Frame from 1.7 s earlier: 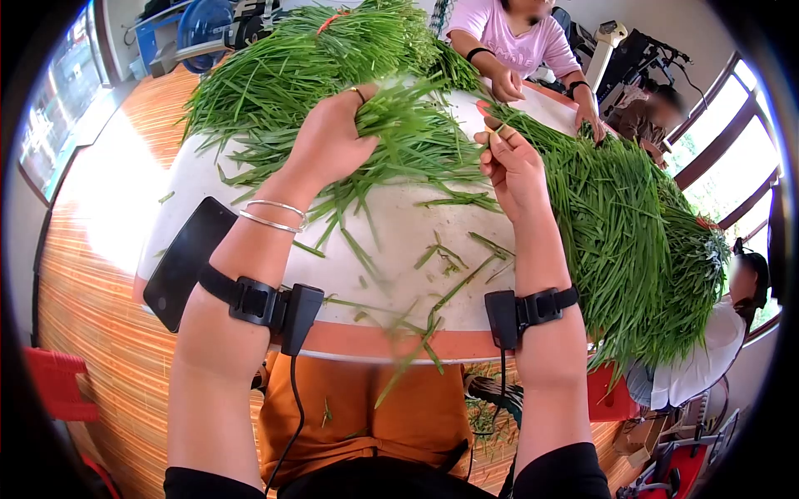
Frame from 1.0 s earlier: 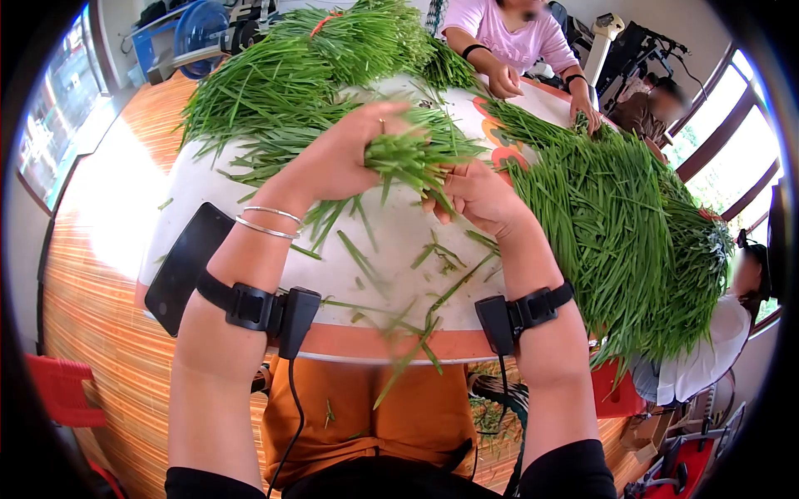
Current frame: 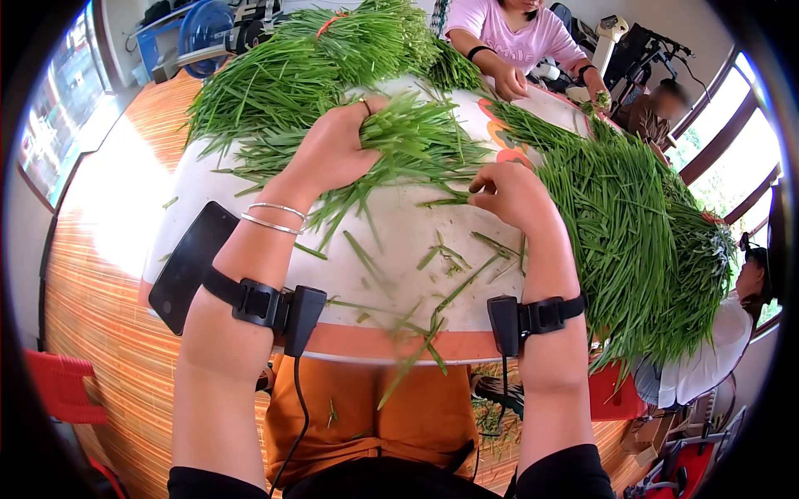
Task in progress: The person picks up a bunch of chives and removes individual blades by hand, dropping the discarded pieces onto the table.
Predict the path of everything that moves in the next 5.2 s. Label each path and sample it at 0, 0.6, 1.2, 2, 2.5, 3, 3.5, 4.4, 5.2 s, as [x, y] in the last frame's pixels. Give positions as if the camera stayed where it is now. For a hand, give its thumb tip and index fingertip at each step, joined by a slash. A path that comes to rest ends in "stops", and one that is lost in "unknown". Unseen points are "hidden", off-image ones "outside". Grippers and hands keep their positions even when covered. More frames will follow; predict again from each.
bunch of green chives: [393, 128] [381, 115] [376, 111] [377, 110] [375, 108] [374, 106] [369, 101] [344, 82] [387, 125]
left hand: [379, 140]/[386, 108] [368, 129]/[365, 93] [368, 124]/[364, 91] [368, 123]/[359, 93] [365, 121]/[356, 92] [365, 122]/[353, 88] [375, 116]/[360, 92] [380, 94]/[385, 93] [403, 144]/[401, 131]
right hand: [476, 196]/[478, 186] [469, 206]/[461, 203] [446, 205]/[449, 200] [391, 241]/[373, 231] [389, 231]/[376, 220] [428, 197]/[425, 183] [451, 153]/[451, 149] [444, 162]/[442, 153] [467, 135]/[460, 132]

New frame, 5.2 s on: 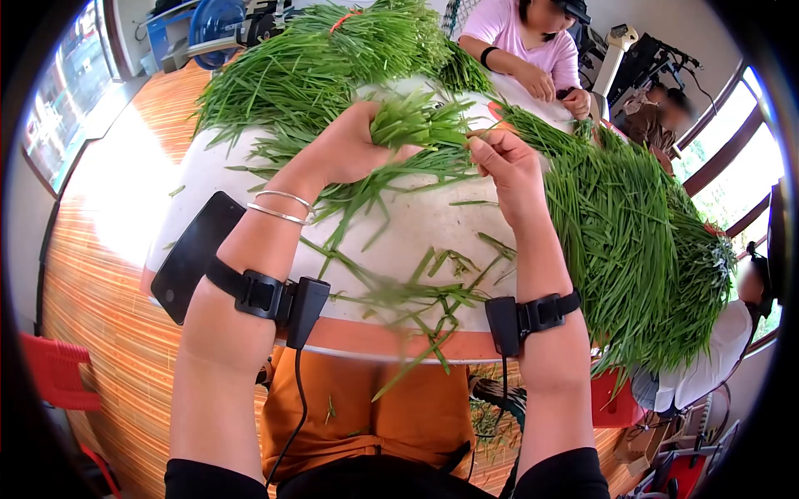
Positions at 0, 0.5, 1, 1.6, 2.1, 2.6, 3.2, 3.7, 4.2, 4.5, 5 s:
bunch of green chives: [402, 124] [412, 139] [416, 141] [331, 63] [326, 59] [352, 74] [389, 103] [416, 129] [393, 103] stops
left hand: [417, 143]/[415, 130] [405, 160]/[410, 142] [401, 160]/[409, 139] [332, 64]/[332, 41] [318, 58]/[313, 39] [340, 78]/[343, 50] [377, 115]/[387, 84] [394, 144]/[405, 105] [387, 121]/[378, 75] [385, 122]/[377, 77] [395, 121]/[389, 93]
right hand: [479, 137]/[473, 134] [449, 165]/[450, 156] [456, 158]/[453, 157] [469, 185]/[469, 184] [503, 175]/[516, 179] [502, 185]/[504, 187] [478, 151]/[470, 143] [447, 197]/[448, 191] [455, 177]/[458, 170] [454, 189]/[456, 181] [487, 132]/[481, 134]

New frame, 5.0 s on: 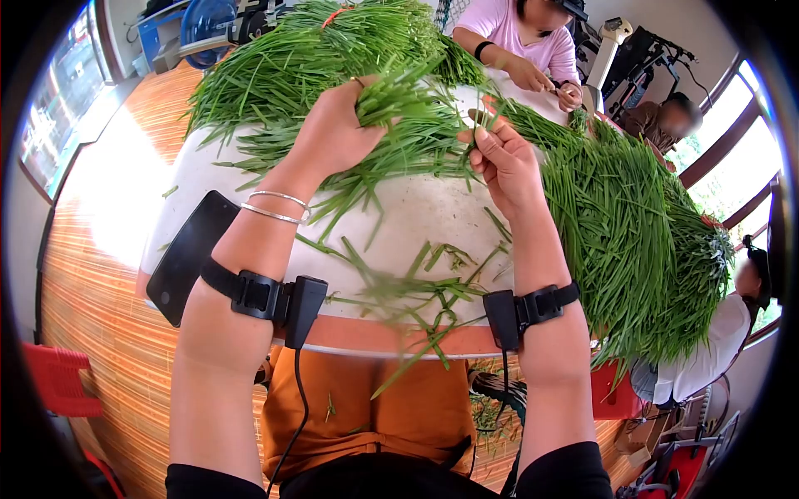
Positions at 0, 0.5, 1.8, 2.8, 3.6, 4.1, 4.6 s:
bunch of green chives: [387, 99] [415, 132] [396, 102] [393, 107] [341, 62] [339, 63] [346, 64]
left hand: [388, 115]/[382, 87] [418, 156]/[420, 130] [413, 126]/[403, 111] [410, 126]/[391, 111] [344, 65]/[337, 45] [353, 70]/[346, 56] [360, 76]/[357, 60]
right hand: [481, 125]/[475, 127] [446, 141]/[441, 129] [474, 127]/[472, 121] [460, 150]/[454, 143] [452, 166]/[452, 153] [490, 129]/[482, 132] [478, 143]/[466, 132]

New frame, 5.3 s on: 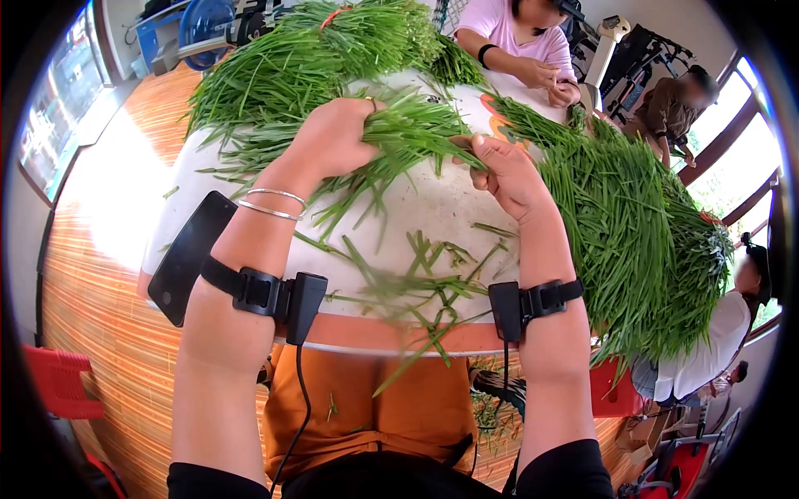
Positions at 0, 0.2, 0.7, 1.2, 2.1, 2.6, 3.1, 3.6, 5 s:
bunch of green chives: [395, 128] [391, 122] [381, 109] [402, 132] [424, 139] [356, 63] [372, 86] [407, 137] [381, 96]
left hand: [377, 143]/[381, 109] [371, 138]/[371, 105] [368, 124]/[361, 95] [376, 145]/[392, 108] [407, 128]/[431, 96] [341, 65]/[352, 28] [370, 105]/[361, 71] [393, 143]/[408, 111] [366, 120]/[372, 88]
right hand: [472, 135]/[456, 141] [479, 131]/[462, 138] [490, 135]/[487, 131] [469, 141]/[462, 123] [464, 133]/[459, 121] [480, 159]/[484, 150] [489, 128]/[483, 130] [448, 148]/[446, 143] [488, 159]/[487, 148]

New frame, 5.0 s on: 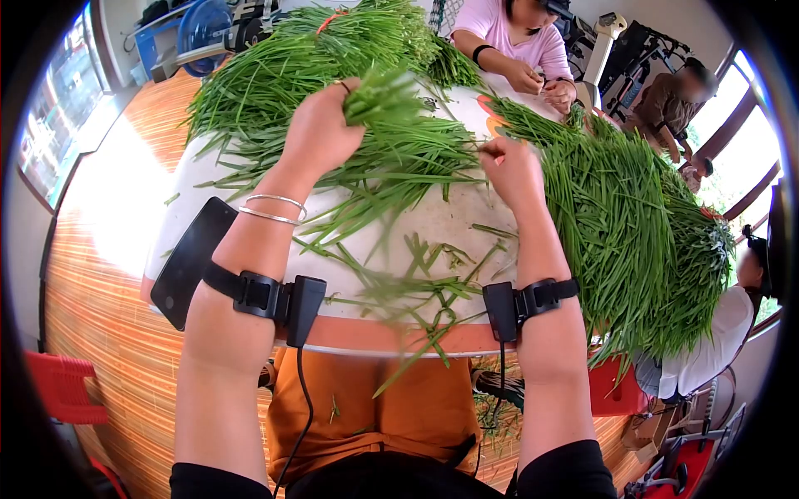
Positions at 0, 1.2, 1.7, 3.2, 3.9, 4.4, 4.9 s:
bunch of green chives: [376, 100] [344, 72] [346, 73] [372, 94] [424, 155] [413, 128] [386, 120]
left hand: [361, 124]/[367, 93] [344, 91]/[337, 60] [341, 85]/[336, 61] [364, 106]/[370, 76] [409, 166]/[420, 144] [390, 138]/[410, 110] [357, 123]/[369, 80]
right hand: [485, 160]/[483, 149] [476, 186]/[477, 178] [502, 133]/[496, 136] [494, 147]/[488, 146] [440, 167]/[435, 137] [490, 117]/[484, 102] [491, 172]/[497, 167]

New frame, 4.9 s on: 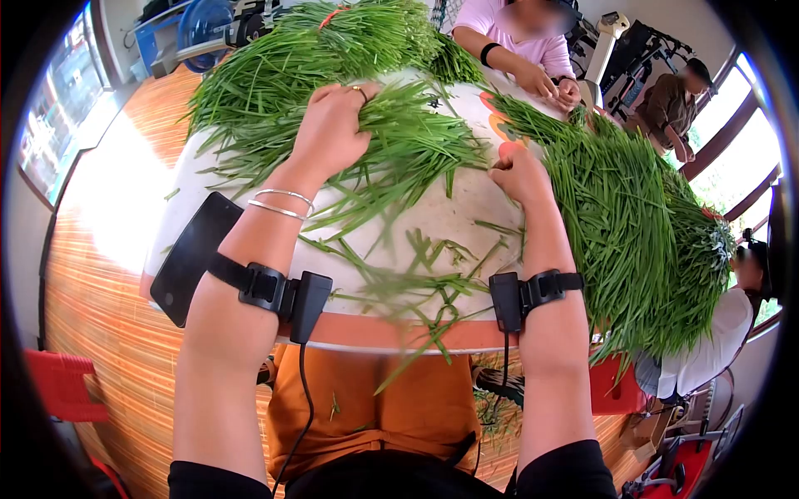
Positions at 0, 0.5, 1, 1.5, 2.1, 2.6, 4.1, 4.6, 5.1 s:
bunch of green chives: [390, 115] [395, 114] [404, 118] [365, 78] [366, 81] [368, 81] [373, 85] stops
left hand: [361, 118]/[373, 75] [388, 126]/[385, 100] [412, 140]/[409, 117] [374, 85]/[372, 65] [374, 93]/[371, 67] [376, 88]/[369, 70] [372, 95]/[370, 69] stops
right hand: [493, 169]/[500, 164] [466, 138]/[463, 136] [432, 163]/[428, 166] [466, 149]/[453, 152] [483, 153]/[487, 146] [553, 114]/[549, 117] [511, 167]/[518, 165] [509, 180]/[511, 172] [544, 121]/[540, 123]

